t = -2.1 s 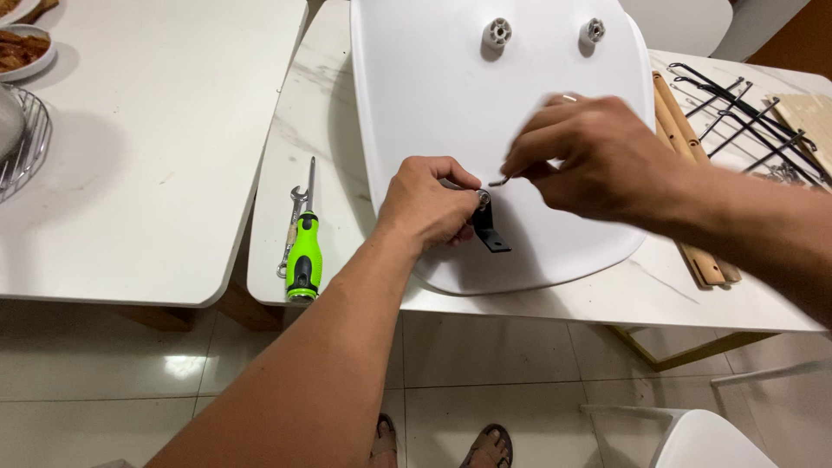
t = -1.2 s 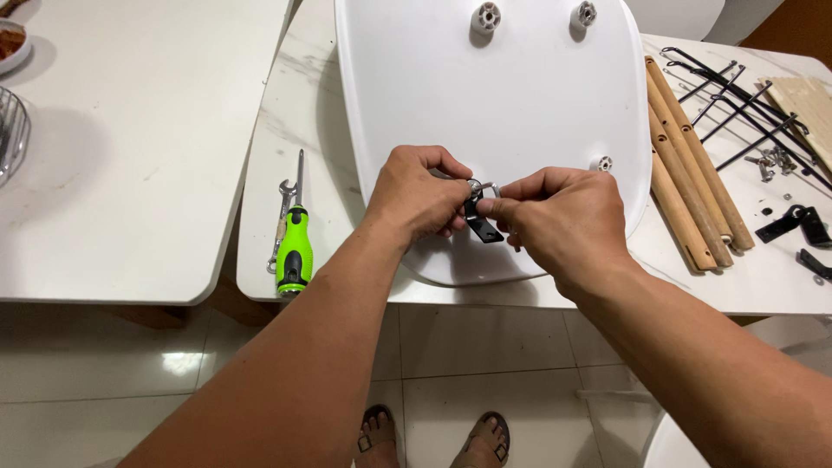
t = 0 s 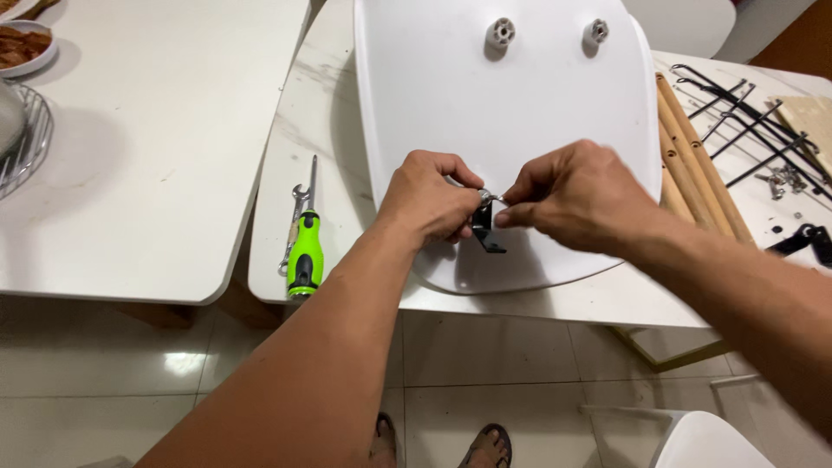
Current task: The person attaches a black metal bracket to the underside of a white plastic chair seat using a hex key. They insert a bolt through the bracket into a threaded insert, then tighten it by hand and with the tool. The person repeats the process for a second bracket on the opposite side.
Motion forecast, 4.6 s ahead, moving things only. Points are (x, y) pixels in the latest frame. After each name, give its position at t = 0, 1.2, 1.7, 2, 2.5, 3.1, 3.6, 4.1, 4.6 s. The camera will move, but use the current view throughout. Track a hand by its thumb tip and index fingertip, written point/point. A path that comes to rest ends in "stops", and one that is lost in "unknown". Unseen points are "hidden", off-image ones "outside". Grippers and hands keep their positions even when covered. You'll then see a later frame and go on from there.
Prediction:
silver hex key: (501, 200) (517, 209) (540, 183) (525, 190) (513, 193) (504, 191) (501, 179) stops
right hand: (497, 217)/(509, 212) (509, 219)/(519, 219) (544, 175)/(538, 181) (540, 187)/(537, 188) (503, 189)/(498, 193) (498, 206)/(506, 182) (513, 197)/(529, 192) (515, 188)/(519, 169) (515, 181)/(505, 165)

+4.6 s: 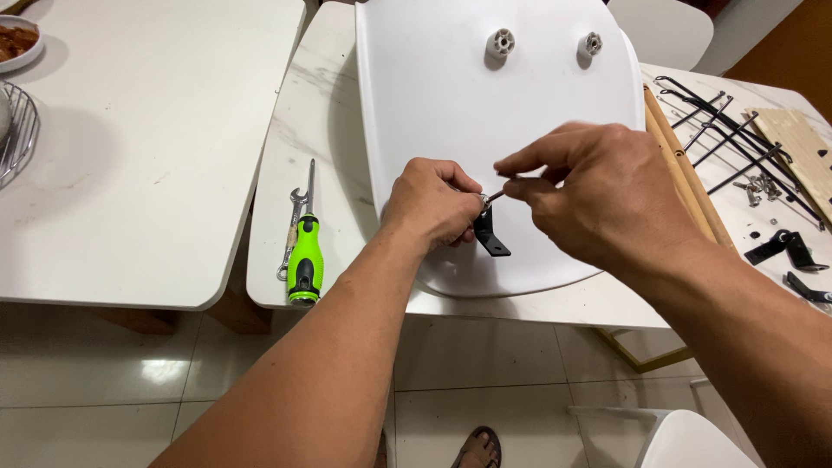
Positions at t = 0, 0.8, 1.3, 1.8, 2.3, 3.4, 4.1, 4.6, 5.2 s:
black metal angle bracket: (486, 230) (484, 231) (483, 231) (484, 235) (483, 234) (485, 236) (485, 232) (479, 246) (474, 251)
silver hex key: (502, 191) (504, 195) (504, 194) (507, 194) (514, 189) (501, 207) (551, 278) (535, 288) (543, 233)
silver bolt: (484, 202) (482, 201) (481, 202) (481, 206) (481, 205) (484, 206) (483, 206) (488, 214) (489, 220)
left hand: (471, 210)/(477, 203) (471, 210)/(476, 199) (470, 209)/(475, 200) (470, 210)/(476, 204) (472, 213)/(475, 204) (475, 210)/(476, 204) (479, 207)/(480, 200) (481, 217)/(473, 217) (482, 223)/(483, 222)
right hand: (517, 189)/(507, 173) (518, 200)/(522, 195) (521, 185)/(515, 177) (529, 176)/(518, 165) (529, 173)/(538, 159) (519, 216)/(496, 214) (515, 199)/(513, 204) (492, 223)/(491, 216) (494, 231)/(495, 221)

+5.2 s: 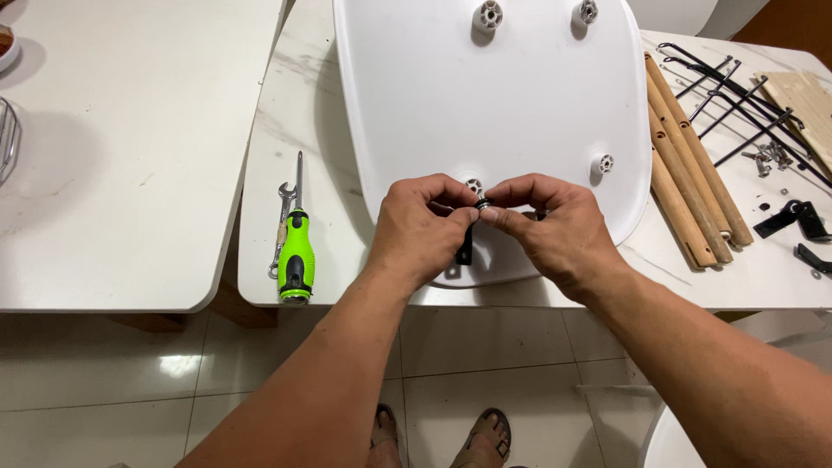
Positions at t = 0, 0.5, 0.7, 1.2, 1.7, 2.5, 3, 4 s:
black metal angle bracket: (467, 238) (472, 233) (476, 229) (477, 229) (471, 228) (474, 221) stops
silver hex key: (538, 216) (531, 198) hidden hidden hidden hidden hidden hidden
silver bolt: (481, 205) (474, 194) (473, 192) stops
left hand: (473, 209)/(475, 207) (465, 205)/(468, 203) (464, 205)/(465, 206) (462, 200)/(465, 202) stops
right hand: (487, 216)/(488, 205) (480, 200)/(481, 192) (477, 199)/(488, 198) (473, 191)/(479, 216) (471, 191)/(480, 197) (465, 187)/(488, 188) (471, 196)/(481, 198) (480, 190)/(483, 196)

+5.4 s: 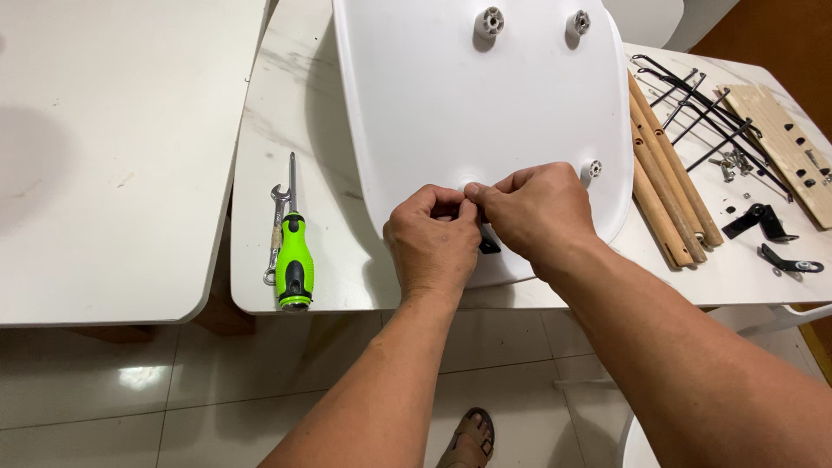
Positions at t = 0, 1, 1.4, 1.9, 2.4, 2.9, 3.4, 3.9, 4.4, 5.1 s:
black metal angle bracket: (485, 237) (486, 232) (483, 229) (481, 231) (481, 225) (483, 224) (484, 226) (485, 230) (503, 221) (500, 85)
silver bolt: hidden hidden (473, 190) (472, 191) (472, 190) (474, 187) (475, 189) (477, 194) (491, 183) (502, 41)
left hand: (471, 197)/(471, 213) (467, 201)/(469, 211) (467, 200)/(470, 208) (466, 201)/(468, 208) (467, 203)/(470, 204) (467, 203)/(470, 204) (465, 202)/(468, 198) (469, 201)/(473, 200) (484, 185)/(487, 181) (491, 46)/(489, 39)
right hand: (472, 193)/(486, 214) (469, 187)/(483, 215) (472, 195)/(482, 199) (475, 193)/(486, 199) (477, 195)/(486, 195) (475, 191)/(483, 192) (483, 184)/(479, 194) (478, 195)/(478, 193) (494, 184)/(488, 178) (507, 46)/(508, 47)

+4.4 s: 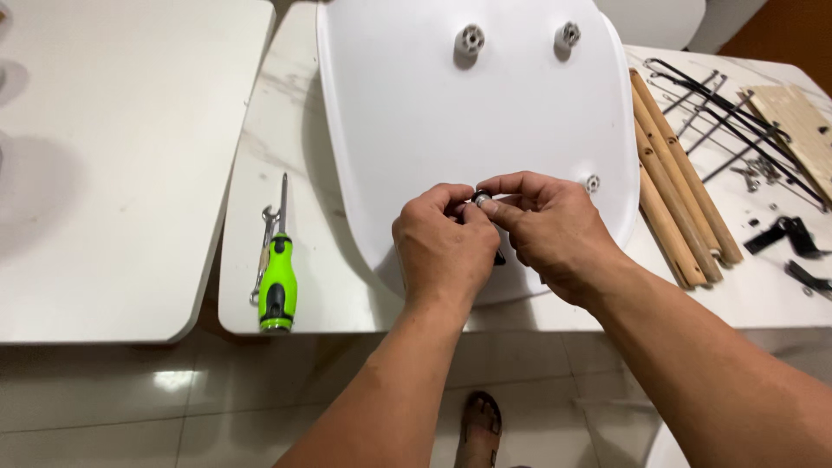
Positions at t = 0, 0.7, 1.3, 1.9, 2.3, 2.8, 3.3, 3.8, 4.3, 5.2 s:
black metal angle bracket: (495, 238) (488, 103) (497, 95) (493, 90) (488, 88) (490, 83) stops
silver bolt: (482, 200) (488, 59) (485, 50) (481, 47) stops
left hand: (473, 203)/(477, 198) (477, 65)/(475, 58) (478, 54)/(477, 55) (468, 50)/(472, 60) (467, 58)/(476, 56) (467, 58)/(466, 60) (471, 55)/(468, 62) (470, 58)/(468, 61) stops
right hand: (485, 201)/(480, 194) (493, 64)/(495, 64) (493, 55)/(494, 59) (476, 41)/(489, 59) (482, 46)/(485, 44) (486, 49)/(503, 63) (485, 54)/(502, 70) (480, 36)/(492, 42) (490, 50)/(491, 49) (491, 53)/(491, 40)

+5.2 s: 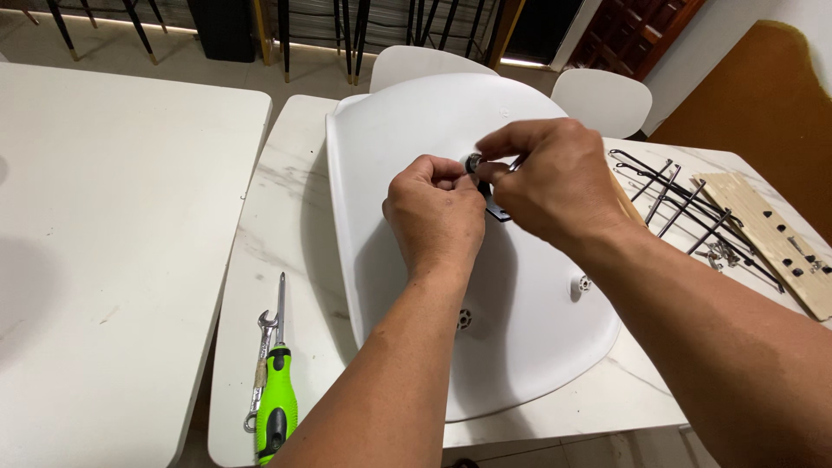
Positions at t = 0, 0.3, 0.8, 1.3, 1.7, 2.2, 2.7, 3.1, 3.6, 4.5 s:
black metal angle bracket: (490, 199) (488, 201) (488, 201) (497, 198) (496, 240) (440, 265) (441, 338) (462, 348) (465, 367) (464, 366)
silver hex key: (516, 162) (514, 164) (511, 168) (558, 230) (574, 265) (564, 305) (530, 369) (526, 330) (508, 351) (508, 356)
silver bolt: (476, 164) (475, 165) (473, 167) (487, 168) (504, 202) (452, 228) (452, 302) (464, 331) stops
left hand: (469, 182)/(471, 183) (468, 177)/(470, 181) (466, 180)/(468, 181) (478, 168)/(479, 163) (496, 193)/(503, 201) (431, 225)/(447, 229) (436, 301)/(449, 307) (461, 332)/(459, 339) (465, 323)/(464, 324) (460, 325)/(462, 328)
right hand: (488, 176)/(487, 162) (481, 168)/(492, 171) (495, 175)/(482, 166) (500, 171)/(497, 164) (514, 215)/(513, 205) (561, 278)/(538, 281) (529, 340)/(525, 343) (540, 339)/(546, 348) (532, 356)/(525, 367) (538, 354)/(530, 372)

